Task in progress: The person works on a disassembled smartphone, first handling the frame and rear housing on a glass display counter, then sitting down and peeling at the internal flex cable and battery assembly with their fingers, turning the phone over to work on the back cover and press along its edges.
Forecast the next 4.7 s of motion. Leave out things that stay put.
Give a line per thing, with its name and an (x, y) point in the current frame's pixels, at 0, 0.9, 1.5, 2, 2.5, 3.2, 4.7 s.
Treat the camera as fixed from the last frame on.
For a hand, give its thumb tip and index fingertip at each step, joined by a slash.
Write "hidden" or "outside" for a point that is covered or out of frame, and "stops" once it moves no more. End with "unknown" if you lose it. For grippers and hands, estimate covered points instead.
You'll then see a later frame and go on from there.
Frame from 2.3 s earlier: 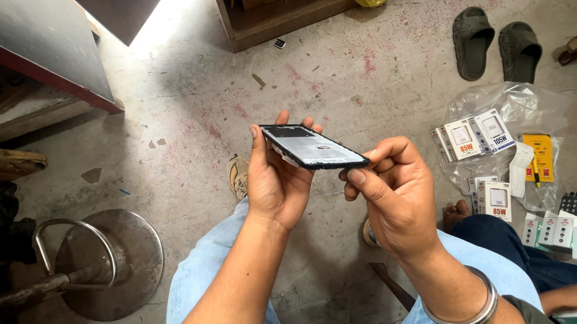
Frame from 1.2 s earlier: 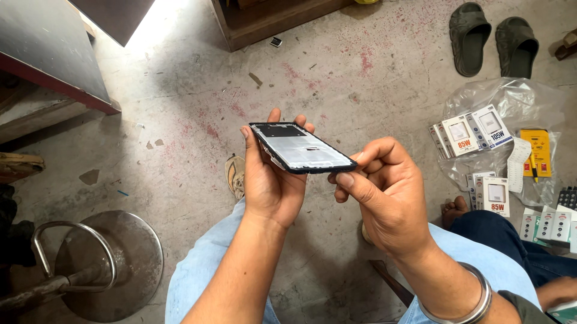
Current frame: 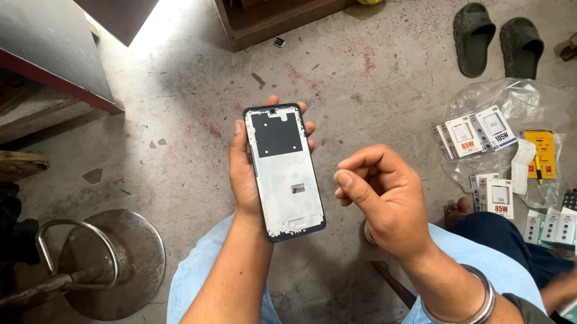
black smartphone frame with silver interior: (284, 172) (315, 192) (309, 190) (305, 181) (292, 176) (316, 191) (287, 177)
left hand: (235, 123)/(275, 98) (283, 137)/(321, 125) (273, 138)/(308, 123) (265, 135)/(301, 117) (250, 125)/(285, 107) (268, 141)/(299, 120) (235, 139)/(265, 115)
right hand: (346, 178)/(344, 175) (302, 213)/(299, 152) (298, 233)/(291, 175) (289, 242)/(288, 183) (346, 179)/(364, 166) (337, 165)/(349, 140) (322, 183)/(320, 149)

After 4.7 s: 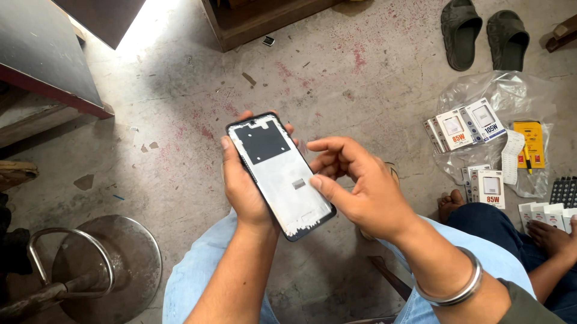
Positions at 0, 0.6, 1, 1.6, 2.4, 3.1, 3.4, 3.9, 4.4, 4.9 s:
black smartphone frame with silver interior: (281, 176) (311, 199) (315, 202) (316, 214) (318, 218) (318, 225) (323, 233) (316, 225) (313, 224) (309, 229)
left hand: (227, 140)/(256, 115) (270, 141)/(310, 124) (279, 138)/(323, 124) (299, 145)/(349, 141) (311, 144)/(353, 138) (322, 150)/(364, 151) (333, 165)/(365, 155) (321, 153)/(360, 147) (321, 153)/(359, 159) (321, 161)/(358, 165)
right hand: (316, 181)/(313, 147) (361, 126)/(368, 111) (349, 140)/(361, 115) (383, 122)/(398, 103) (347, 154)/(349, 122) (347, 152)/(358, 139) (362, 139)/(377, 120) (353, 155)/(352, 128) (350, 155)/(347, 142) (352, 150)/(351, 136)

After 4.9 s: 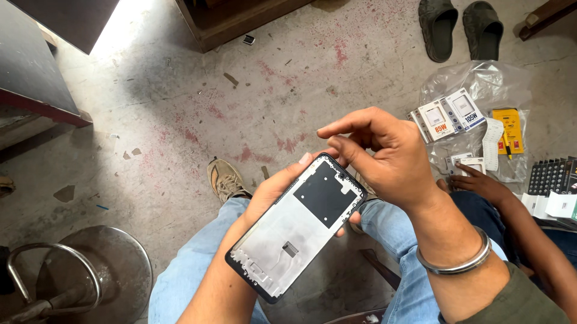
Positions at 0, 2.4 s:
black smartphone frame with silver interior: (296, 227) (304, 212)
left hand: (304, 158)/(341, 160) (309, 148)/(341, 143)

